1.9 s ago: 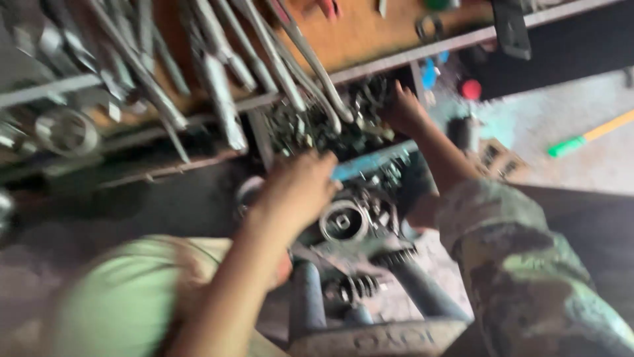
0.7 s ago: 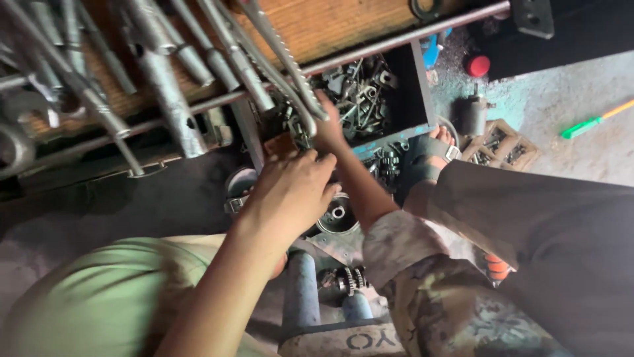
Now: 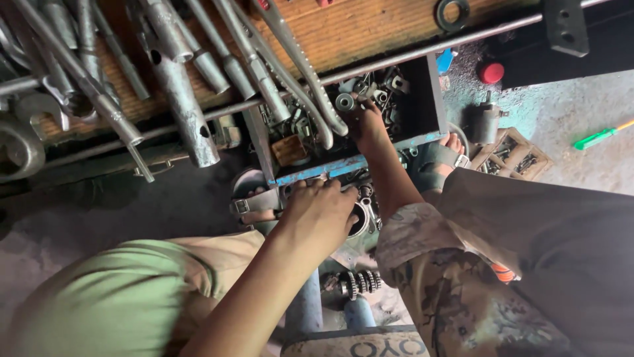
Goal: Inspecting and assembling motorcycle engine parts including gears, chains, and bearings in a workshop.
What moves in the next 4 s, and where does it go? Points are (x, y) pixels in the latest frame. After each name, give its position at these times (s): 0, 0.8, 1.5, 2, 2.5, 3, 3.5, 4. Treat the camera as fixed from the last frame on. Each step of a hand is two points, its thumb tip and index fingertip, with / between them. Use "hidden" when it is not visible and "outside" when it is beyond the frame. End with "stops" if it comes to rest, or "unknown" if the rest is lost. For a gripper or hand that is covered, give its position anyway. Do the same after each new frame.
steel ball bearing: hidden (459, 241) outside (388, 283) (320, 248) (263, 218) (242, 225) (284, 242)
left hand: (354, 220)/(346, 199) (404, 233)/(381, 206) outside (382, 331)/(388, 306) unknown
right hand: (351, 105)/(352, 93) (432, 250)/(439, 231) outside (406, 283)/(412, 247) unknown

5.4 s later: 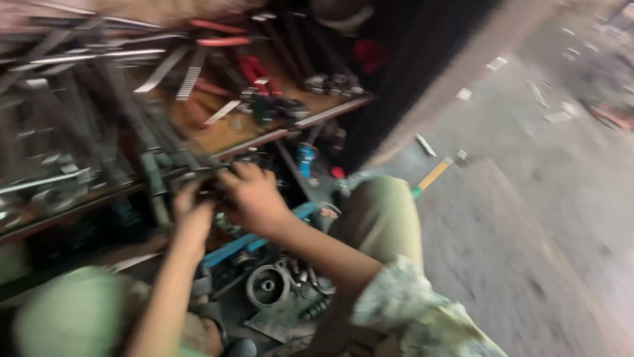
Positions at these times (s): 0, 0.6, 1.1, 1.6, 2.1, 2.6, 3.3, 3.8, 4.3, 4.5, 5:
steel ball bearing: (213, 188) (234, 198) (236, 189) (231, 179) (234, 181) (235, 187) (224, 187) (237, 197) (227, 201) (223, 200) (249, 200)
left hand: (208, 198)/(209, 179) (233, 195)/(236, 190) (213, 186)/(217, 182) (210, 184)/(203, 161) (201, 193)/(189, 162) (186, 200)/(185, 163) (137, 193)/(186, 161) (184, 218)/(192, 162) (157, 197)/(199, 171) (149, 203)/(197, 174) (243, 220)/(215, 169)
right hand: (224, 207)/(212, 176) (240, 208)/(229, 188) (232, 209)/(221, 179) (230, 187)/(231, 177) (236, 174)/(231, 165) (239, 192)/(230, 175) (222, 198)/(211, 161) (252, 177)/(243, 183) (216, 208)/(214, 187) (211, 212)/(210, 191) (248, 173)/(249, 195)

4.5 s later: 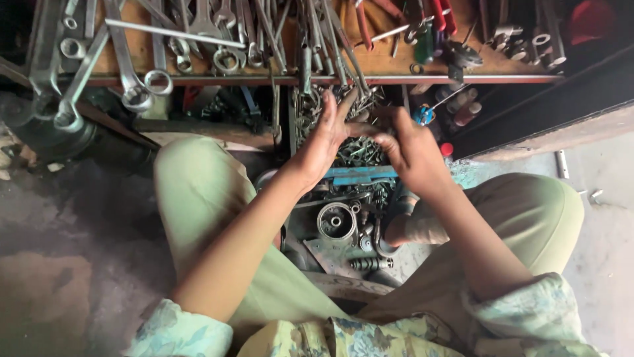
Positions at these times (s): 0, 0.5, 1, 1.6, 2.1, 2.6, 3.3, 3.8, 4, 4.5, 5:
steel ball bearing: (384, 129) (401, 141) (391, 125) (387, 121) (397, 127) (398, 114) (408, 128) (390, 109) (391, 111) (398, 105) (399, 104)
left hand: (326, 97)/(358, 90) (400, 158)/(397, 93) (383, 122)/(374, 77) (383, 112)/(388, 71) (387, 118)/(387, 74) (371, 109)/(371, 72) (405, 159)/(415, 91) (381, 120)/(387, 93) (386, 119)/(386, 85) (382, 115)/(386, 85) (373, 102)/(367, 64)
right hand: (375, 134)/(379, 114) (406, 114)/(393, 136) (389, 119)/(380, 116) (399, 116)/(383, 111) (408, 108)/(385, 124) (380, 121)/(416, 92) (421, 104)/(398, 125) (385, 133)/(397, 98) (381, 131)/(397, 93) (382, 124)/(401, 93) (386, 120)/(401, 90)

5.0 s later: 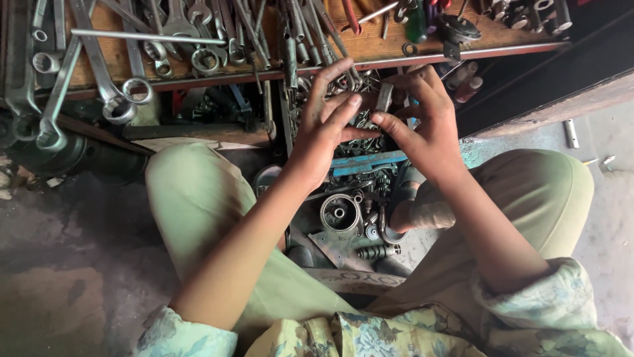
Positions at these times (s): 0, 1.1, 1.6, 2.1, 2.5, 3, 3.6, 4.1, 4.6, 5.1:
steel ball bearing: (384, 98) (378, 100) (383, 101) (379, 120) (384, 113) (381, 116) (381, 104) (386, 101) (402, 106) (393, 111)
left hand: (356, 100)/(347, 60) (324, 105)/(325, 46) (362, 143)/(360, 63) (382, 157)/(377, 70) (366, 135)/(374, 65) (310, 80)/(352, 48) (314, 84)/(336, 38) (301, 74)/(335, 35) (343, 113)/(355, 62) (366, 121)/(367, 72)
right hand: (371, 117)/(385, 84) (371, 119)/(376, 95) (383, 111)/(377, 110) (392, 99)/(369, 114) (374, 118)/(369, 103) (375, 139)/(389, 96) (371, 128)/(380, 86) (381, 122)/(385, 84) (386, 126)/(398, 84) (383, 128)/(386, 98)

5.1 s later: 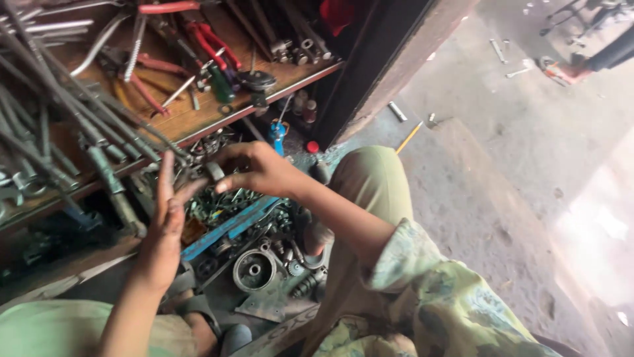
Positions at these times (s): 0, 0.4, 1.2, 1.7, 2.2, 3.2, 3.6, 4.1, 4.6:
steel ball bearing: (214, 174) (219, 178) (214, 186) (200, 170) (208, 171) (207, 176) (215, 170) (212, 171) (214, 182)
left hand: (172, 207)/(168, 156) (186, 211)/(187, 164) (215, 226)/(172, 158) (198, 208)/(156, 149) (203, 203)/(163, 148) (200, 200)/(173, 151) (201, 197)/(179, 149) (188, 186)/(193, 162) (184, 184)/(193, 164)
right hand: (219, 190)/(210, 162) (222, 193)/(212, 174) (216, 207)/(207, 175) (215, 200)/(202, 166) (210, 196)/(207, 159) (211, 201)/(208, 166) (208, 172)/(210, 169) (210, 192)/(206, 166) (210, 202)/(211, 171)

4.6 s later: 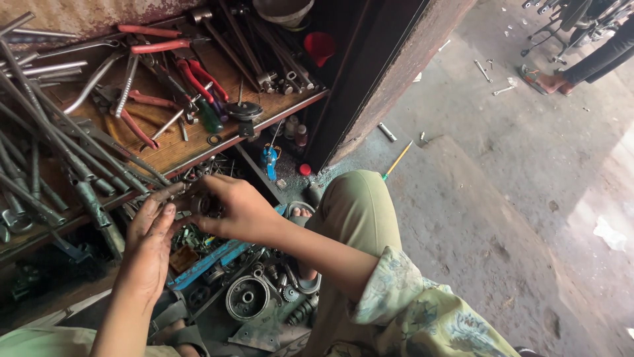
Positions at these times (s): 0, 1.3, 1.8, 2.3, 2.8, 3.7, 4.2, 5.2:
steel ball bearing: (201, 203) (184, 196) (108, 221) (161, 225) (191, 223) (159, 231) (181, 219) hidden
left hand: (171, 206)/(181, 186) (178, 199)/(185, 188) (127, 212)/(106, 205) (170, 221)/(160, 216) (200, 236)/(177, 219) (152, 216)/(182, 211) (196, 221)/(183, 211) (221, 254)/(211, 245)
right hand: (197, 224)/(198, 193) (209, 215)/(211, 178) (257, 251)/(246, 238) (218, 239)/(208, 224) (194, 213)/(193, 204) (165, 251)/(141, 197) (201, 192)/(191, 166) (256, 244)/(241, 235)

